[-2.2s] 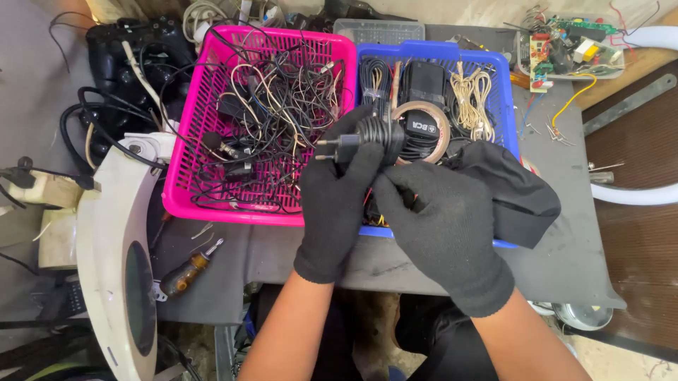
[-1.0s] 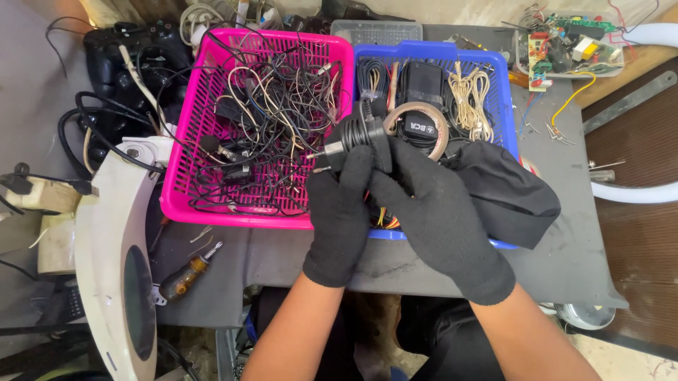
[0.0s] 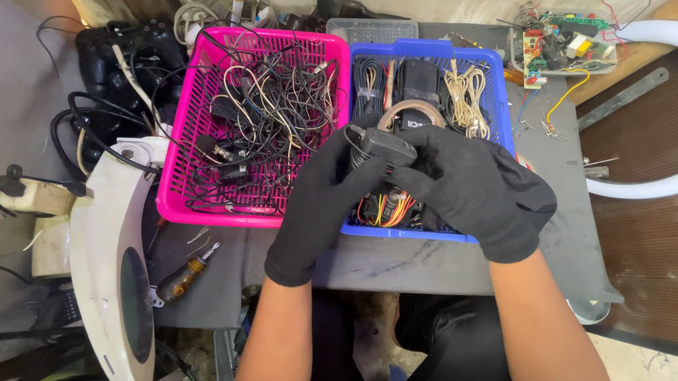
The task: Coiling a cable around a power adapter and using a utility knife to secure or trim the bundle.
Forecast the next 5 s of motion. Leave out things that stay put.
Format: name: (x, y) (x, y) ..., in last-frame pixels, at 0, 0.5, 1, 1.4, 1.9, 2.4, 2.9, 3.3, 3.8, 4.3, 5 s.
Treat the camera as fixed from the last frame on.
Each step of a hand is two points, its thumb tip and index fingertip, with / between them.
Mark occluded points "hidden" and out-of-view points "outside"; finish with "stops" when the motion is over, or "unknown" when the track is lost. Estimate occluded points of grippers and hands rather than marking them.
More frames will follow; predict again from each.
black power adapter with coiled cable: (381, 149) (385, 149) (361, 136) (337, 129) (341, 130) (334, 126) (327, 126) (327, 126) (339, 131) (361, 135) (310, 119)
roll of clear tape: (411, 125) (411, 125) (411, 125) (411, 125) (418, 135) (461, 137) (429, 118) (438, 120) (398, 126) (411, 104) (371, 120)
left hand: (383, 161)/(381, 120) (384, 164)/(389, 154) (357, 144)/(359, 137) (333, 133)/(339, 125) (347, 128)/(342, 130) (342, 127)/(336, 120) (315, 130)/(328, 124) (302, 133)/(330, 116) (335, 147)/(336, 124) (343, 143)/(364, 119) (285, 129)/(301, 105)
right hand: (394, 172)/(389, 148) (403, 170)/(391, 141) (441, 121)/(414, 103) (487, 120)/(470, 106) (426, 117)/(436, 110) (451, 106)/(463, 97) (439, 124)/(434, 130) (433, 156)/(415, 140) (415, 139)/(399, 122) (414, 131)/(399, 103) (382, 156)/(379, 138)

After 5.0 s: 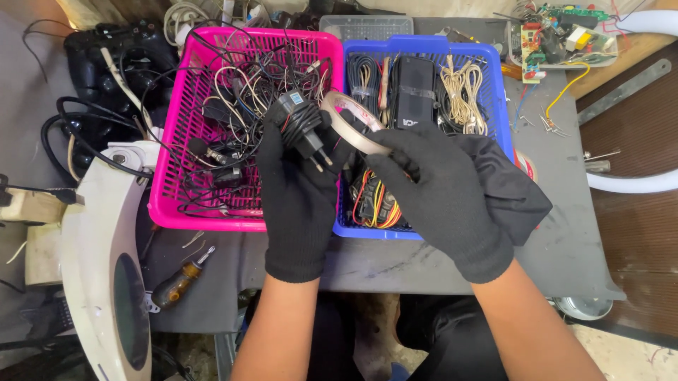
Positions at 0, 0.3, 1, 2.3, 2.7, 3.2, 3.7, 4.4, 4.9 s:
black power adapter with coiled cable: (299, 121) (313, 123) (311, 123) (319, 130) (323, 133) (314, 132) (316, 139) stops
roll of clear tape: (357, 124) (368, 135) (362, 140) (365, 138) (366, 137) (361, 142) stops
left hand: (272, 132)/(289, 106) (289, 123)/(308, 106) (286, 125)/(309, 110) (294, 133)/(313, 112) (297, 136)/(316, 114) (290, 140)/(310, 117) (292, 149)/(316, 126) stops
right hand: (374, 158)/(371, 138) (377, 150)/(376, 151) (382, 166)/(361, 153) (386, 156)/(377, 164) (386, 150)/(380, 151) (386, 152)/(376, 150) (385, 157)/(376, 157) (383, 164)/(377, 162) (383, 163)/(376, 165)

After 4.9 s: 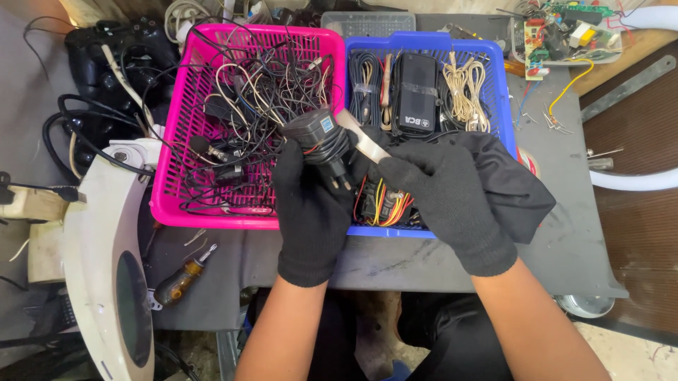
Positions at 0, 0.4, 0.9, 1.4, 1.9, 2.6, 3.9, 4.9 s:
black power adapter with coiled cable: (320, 138) (309, 135) (312, 142) (317, 141) (314, 139) (310, 135) (333, 134) (349, 142)
roll of clear tape: (363, 140) (359, 138) (359, 145) (361, 141) (361, 143) (365, 145) (371, 139) (385, 150)
left hand: (292, 145)/(315, 120) (283, 143)/(307, 116) (288, 146)/(314, 123) (288, 149)/(315, 124) (284, 147)/(311, 124) (286, 141)/(313, 119) (306, 141)/(329, 118) (335, 155)/(361, 129)
right hand: (385, 161)/(378, 163) (385, 157)/(374, 151) (388, 164)/(379, 169) (379, 156)/(378, 178) (389, 159)/(379, 169) (387, 154)/(383, 158) (398, 163)/(386, 163) (410, 155)/(404, 152)

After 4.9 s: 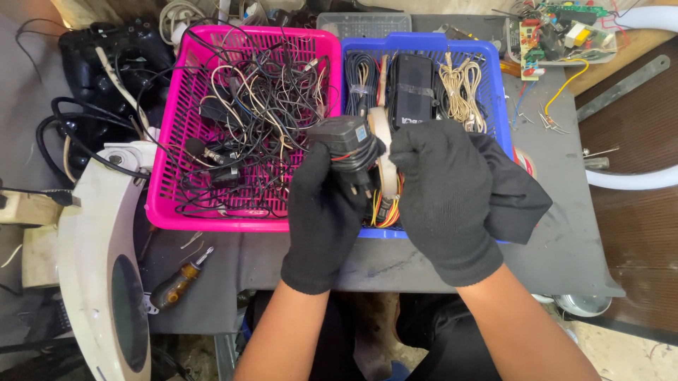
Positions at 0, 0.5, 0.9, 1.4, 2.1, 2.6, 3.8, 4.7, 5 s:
black power adapter with coiled cable: (346, 143) (339, 139) (360, 145) (365, 136) (378, 142) (367, 141) (319, 144) (353, 167) (334, 165)
roll of clear tape: (382, 151) (378, 150) (394, 146) (397, 150) (413, 141) (409, 140) (383, 167) (395, 153) (397, 156)
left hand: (333, 156)/(358, 131) (323, 151)/(350, 137) (349, 154)/(366, 129) (356, 148)/(370, 123) (368, 156)/(371, 134) (356, 151)/(362, 127) (328, 160)/(304, 145) (381, 160)/(364, 153) (355, 163)/(316, 161)
right hand: (408, 156)/(402, 153) (389, 176)/(392, 145) (404, 165)/(403, 167) (411, 170)/(406, 157) (426, 151)/(421, 152) (430, 151)/(418, 159) (426, 149)/(421, 160) (413, 153)/(404, 182) (426, 143)/(409, 139)

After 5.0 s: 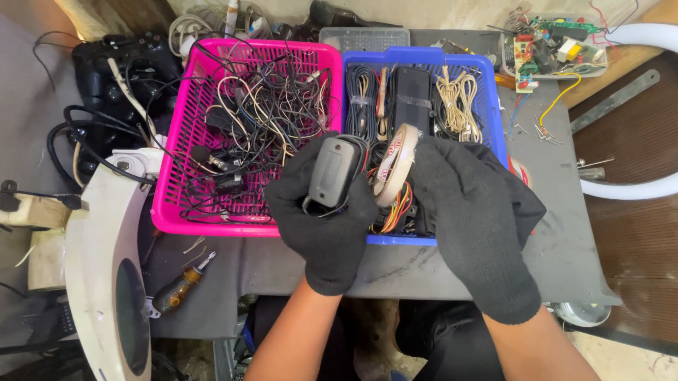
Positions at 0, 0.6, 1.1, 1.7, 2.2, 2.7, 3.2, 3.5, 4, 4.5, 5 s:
black power adapter with coiled cable: (336, 173) (335, 172) (371, 181) (358, 170) (320, 166) (333, 170) (338, 174) (312, 167) (287, 147) (359, 173) (377, 176)
roll of clear tape: (396, 165) (400, 162) (411, 150) (412, 152) (389, 169) (392, 170) (389, 174) (373, 173) (404, 159) (395, 206) (399, 209)
left hand: (356, 172)/(318, 169) (348, 184)/(320, 168) (368, 200)/(363, 174) (358, 186)/(346, 162) (323, 178)/(333, 152) (334, 187)/(333, 154) (341, 184)/(335, 162) (319, 178)/(314, 154) (296, 158)/(275, 137) (384, 186)/(355, 137) (391, 202)/(358, 167)
right hand: (424, 153)/(408, 148) (437, 149)/(434, 148) (437, 145)/(426, 151) (444, 135)/(438, 174) (423, 157)/(407, 123) (419, 160)/(416, 155) (436, 160)/(409, 150) (428, 163)/(396, 147) (444, 148)/(422, 145) (407, 187)/(407, 213) (411, 176)/(398, 187)

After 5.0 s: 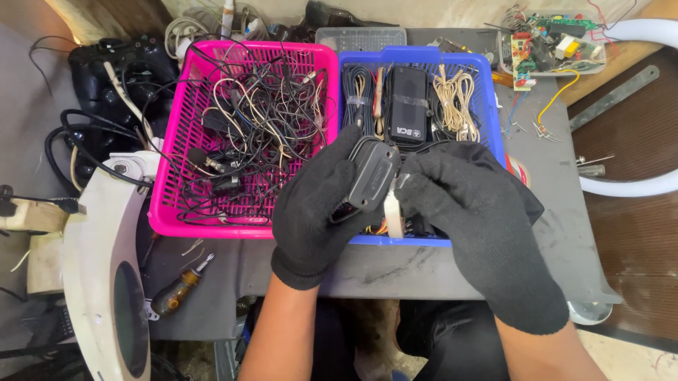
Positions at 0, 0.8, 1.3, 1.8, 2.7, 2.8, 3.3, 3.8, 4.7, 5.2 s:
black power adapter with coiled cable: (371, 176) (377, 176) (380, 178) (357, 169) (362, 167) (364, 167) (377, 171) (376, 173) (402, 161) (397, 157)
roll of clear tape: (393, 208) (396, 210) (400, 214) (396, 209) (428, 163) (424, 164) (426, 200) (435, 182) hidden hidden
left hand: (386, 201)/(350, 167) (385, 199)/(361, 165) (386, 203)/(381, 162) (374, 191)/(339, 151) (377, 192)/(347, 152) (380, 193)/(344, 153) (392, 193)/(372, 157) (391, 198)/(361, 159) (408, 190)/(388, 156) (398, 185)/(384, 146)
right hand: (404, 176)/(392, 186) (405, 180)/(405, 199) (409, 184)/(406, 192) (411, 180)/(400, 205) (482, 145)/(467, 159) (461, 157)/(457, 163) (452, 167)/(450, 171) (488, 151)/(478, 178) (430, 172)/(417, 181) (426, 163)/(412, 170)

